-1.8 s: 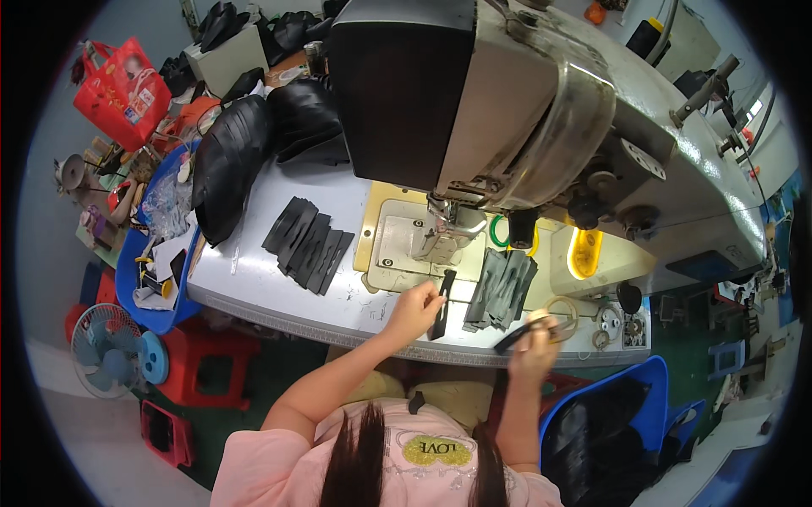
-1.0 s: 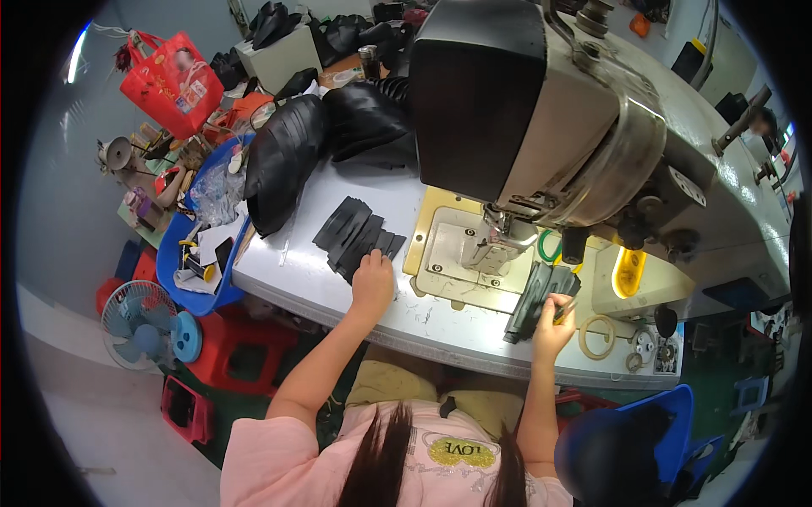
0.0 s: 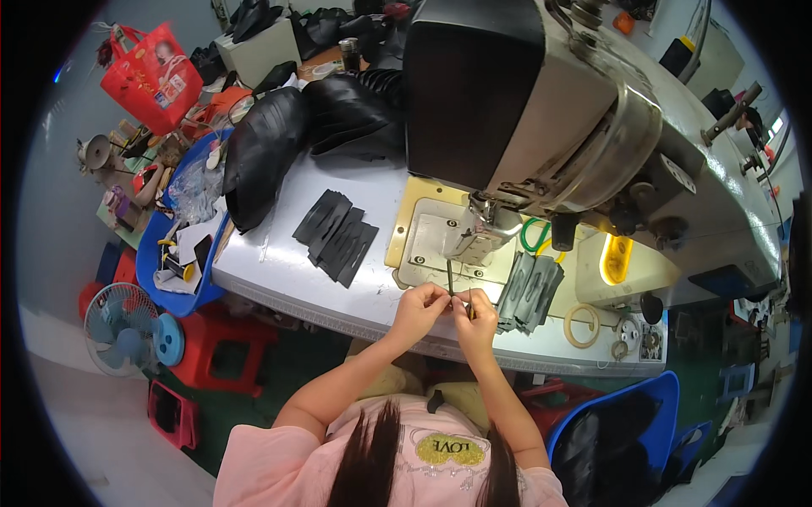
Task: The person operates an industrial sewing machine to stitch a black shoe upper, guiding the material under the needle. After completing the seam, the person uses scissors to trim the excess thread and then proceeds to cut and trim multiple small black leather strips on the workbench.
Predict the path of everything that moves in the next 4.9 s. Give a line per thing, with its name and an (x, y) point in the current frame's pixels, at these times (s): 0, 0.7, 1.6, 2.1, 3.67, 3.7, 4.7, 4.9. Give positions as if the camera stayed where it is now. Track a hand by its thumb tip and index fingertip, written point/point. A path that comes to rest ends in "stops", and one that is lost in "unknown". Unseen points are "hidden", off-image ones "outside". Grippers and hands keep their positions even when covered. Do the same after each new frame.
yellow thread snips: (469, 309) (469, 316) (478, 318) (463, 315) (487, 316) (482, 317) (471, 315) (474, 316)
black leather strip: (452, 292) (458, 300) (465, 303) (456, 297) hidden hidden hidden hidden
black leather strip: (359, 255) (359, 255) (359, 255) (359, 255) (366, 239) (370, 242) (457, 300) (459, 301)
left hand: (446, 296)/(446, 299) (451, 306)/(451, 309) (458, 311)/(453, 313) (452, 304)/(445, 307) (365, 252)/(363, 250) (368, 253)/(366, 251) (454, 305)/(453, 309) (456, 306)/(455, 309)
right hand: (456, 300)/(459, 298) (458, 310)/(465, 307) (467, 316)/(470, 313) (455, 310)/(459, 311) (476, 307)/(476, 303) (472, 307)/(470, 303) (461, 309)/(466, 307) (464, 308)/(468, 307)

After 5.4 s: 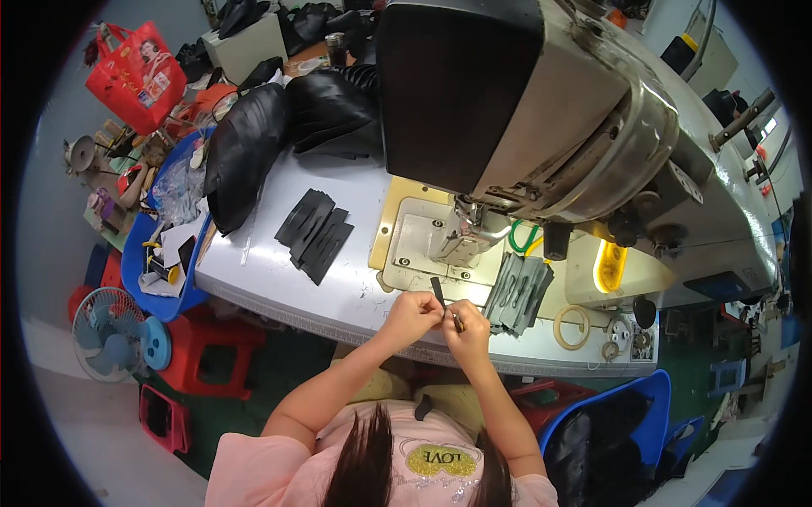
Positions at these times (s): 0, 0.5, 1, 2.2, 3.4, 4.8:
yellow thread snips: (457, 322) (459, 324) (463, 325) (545, 313) (457, 318) (462, 324)
black leather strip: (331, 252) (331, 252) (331, 252) (343, 237) (440, 302) (450, 304)
left hand: (439, 311)/(439, 314) (449, 317)/(440, 317) (447, 318)/(438, 319) (352, 251)/(345, 248) (436, 304)/(436, 306) (446, 313)/(440, 312)
right hand: (448, 316)/(451, 312) (448, 320)/(454, 316) (450, 318)/(455, 322) (536, 299)/(535, 295) (445, 308)/(449, 306) (451, 313)/(457, 308)

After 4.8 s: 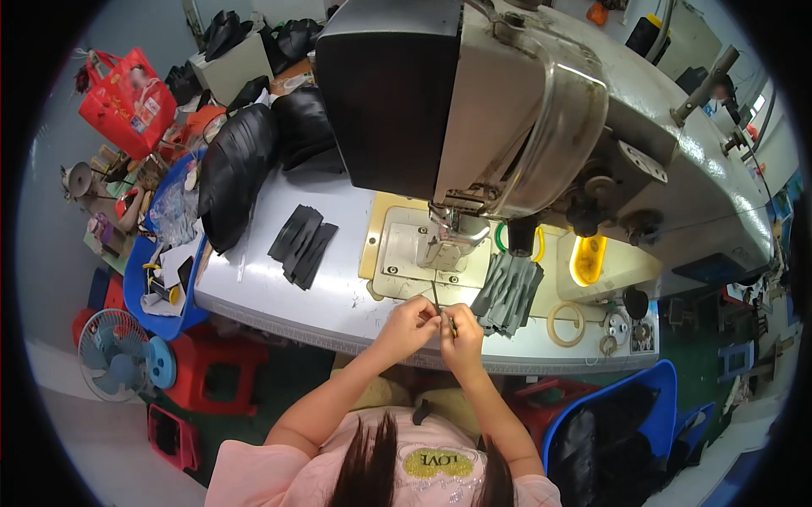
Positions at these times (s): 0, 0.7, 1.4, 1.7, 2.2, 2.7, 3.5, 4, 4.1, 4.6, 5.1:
yellow thread snips: (453, 327) (454, 332) (537, 301) (547, 305) (515, 315) (459, 321) (428, 308) (433, 299) (429, 302) (431, 298) (419, 293)
black leather strip: (438, 308) (442, 313) (519, 294) hidden hidden hidden hidden hidden hidden hidden hidden
stack of black leather strips: (302, 246) (302, 246) (302, 246) (308, 239) (328, 257) (331, 262) stops
black leather strip: hidden hidden hidden hidden hidden hidden (409, 298) (409, 284) (410, 285) (378, 281) (355, 284)
black leather strip: hidden hidden hidden hidden hidden hidden (421, 288) (422, 282) (422, 281) (399, 304) (400, 307)
left hand: (436, 318)/(431, 317) (442, 319)/(434, 324) (460, 284)/(450, 277) (335, 241)/(306, 213) (336, 261)/(326, 260) (333, 261)/(329, 262) (391, 290)/(387, 291) (409, 298)/(397, 287) (408, 295)/(402, 286) (378, 287)/(367, 289) (405, 312)/(395, 302)
right hand: (442, 317)/(446, 312) (445, 321)/(450, 325) (531, 293)/(532, 289) (534, 293)/(536, 289) (502, 306)/(500, 304) (451, 313)/(449, 312) (416, 304)/(420, 298) (417, 297)/(424, 293) (415, 300)/(421, 293) (415, 300)/(420, 292) (410, 292)/(419, 287)

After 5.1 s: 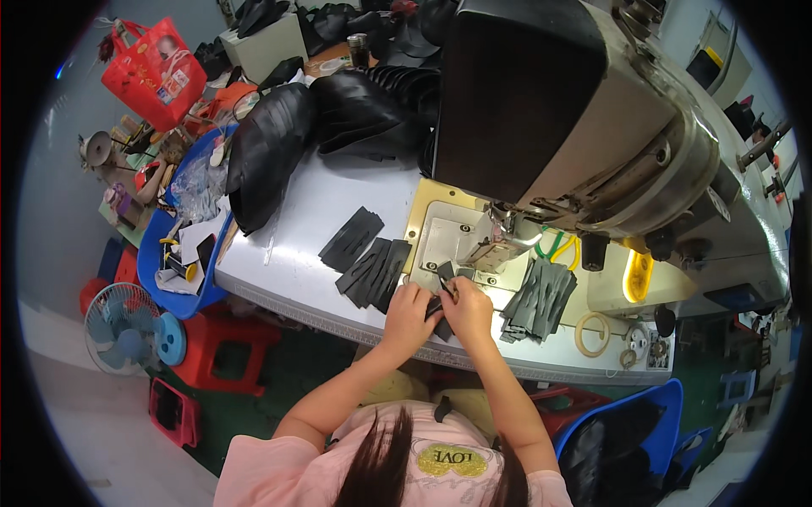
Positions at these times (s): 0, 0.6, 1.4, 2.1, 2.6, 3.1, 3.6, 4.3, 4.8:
yellow thread snips: (454, 292) (484, 326) (469, 303) (491, 310) (480, 333) (486, 338) (484, 341) (501, 336) (574, 290)
black leather strip: (434, 304) (454, 301) (455, 300) (476, 302) (460, 325) (469, 329) (470, 329) (480, 335) (540, 299)
left hand: (439, 310)/(430, 299) (440, 309)/(435, 303) (451, 381)/(449, 379) (461, 376)/(465, 373) (454, 321)/(454, 321) (462, 326)/(460, 328) (467, 330)/(458, 332) (478, 327)/(470, 330) (534, 284)/(526, 280)
right hand: (445, 289)/(454, 285) (461, 324)/(471, 318) (453, 305)/(471, 285) (471, 305)/(478, 305) (467, 324)/(468, 317) (473, 327)/(476, 326) (475, 334)/(480, 332) (483, 333)/(487, 336) (564, 288)/(562, 289)

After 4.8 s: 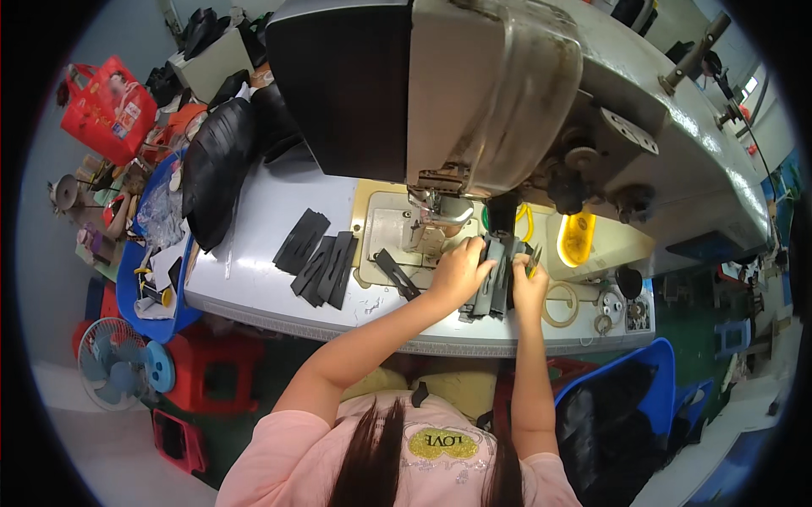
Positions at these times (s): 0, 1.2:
yellow thread snips: (533, 262) (422, 288)
black leather strip: (398, 276) (401, 295)
left hand: (488, 262)/(478, 259) (397, 290)/(397, 290)
right hand: (522, 262)/(520, 263) (406, 287)/(408, 284)

